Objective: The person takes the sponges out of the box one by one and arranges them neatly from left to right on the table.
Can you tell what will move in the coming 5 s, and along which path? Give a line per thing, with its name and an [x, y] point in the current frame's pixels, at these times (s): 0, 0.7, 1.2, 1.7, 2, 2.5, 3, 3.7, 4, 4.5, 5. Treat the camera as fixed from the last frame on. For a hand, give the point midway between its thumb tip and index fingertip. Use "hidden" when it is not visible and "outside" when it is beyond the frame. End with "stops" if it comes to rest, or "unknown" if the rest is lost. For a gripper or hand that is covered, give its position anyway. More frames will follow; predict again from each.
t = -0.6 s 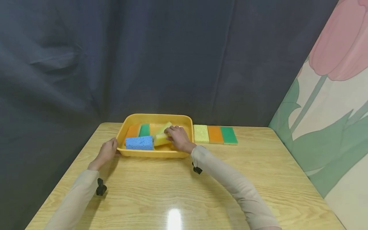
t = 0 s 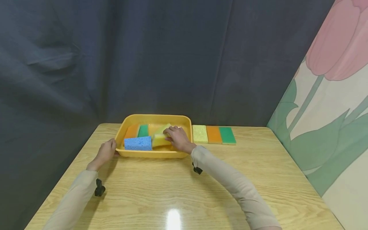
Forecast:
yellow sponge: [161, 140] [163, 139] [164, 137] [169, 133] [172, 130] [175, 127] [178, 125] [189, 124] [193, 124] [200, 125] [208, 125]
right hand: [167, 136] [169, 134] [171, 133] [176, 130] [179, 127] [183, 123] [188, 121] [199, 120] [203, 120] [210, 121] [218, 122]

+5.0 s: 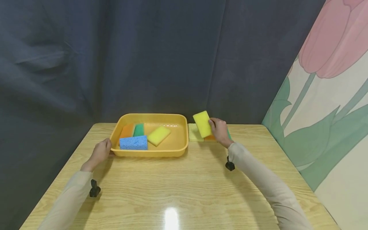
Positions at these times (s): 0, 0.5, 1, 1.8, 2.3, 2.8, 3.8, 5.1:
yellow sponge: [203, 124] [206, 127] [212, 128] [227, 131] [234, 133] [241, 135] [240, 136] [236, 132]
right hand: [213, 120] [217, 123] [223, 125] [239, 127] [246, 130] [253, 132] [250, 134] [241, 135]

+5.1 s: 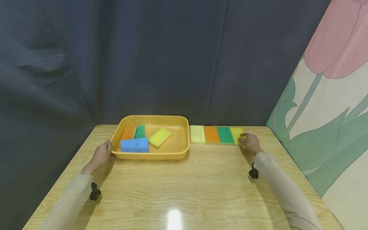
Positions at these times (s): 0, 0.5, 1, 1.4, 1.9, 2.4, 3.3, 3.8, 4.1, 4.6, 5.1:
right hand: [244, 137] [245, 137] [246, 135] [245, 134] [239, 132] [230, 130] [217, 129] [210, 127] [204, 126] [193, 125] [185, 126]

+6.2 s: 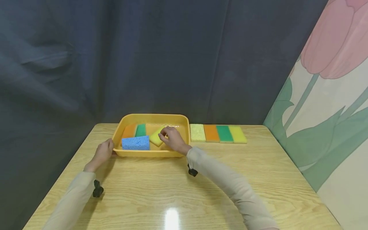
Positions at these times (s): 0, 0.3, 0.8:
right hand: [163, 136] [158, 138] [150, 137]

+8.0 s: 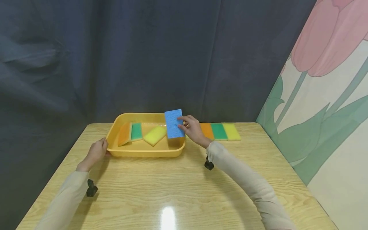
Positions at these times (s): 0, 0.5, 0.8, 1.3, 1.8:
blue sponge: [175, 123] [183, 122] [188, 122] [194, 124] [198, 129]
right hand: [182, 123] [190, 121] [196, 121] [201, 123] [205, 128]

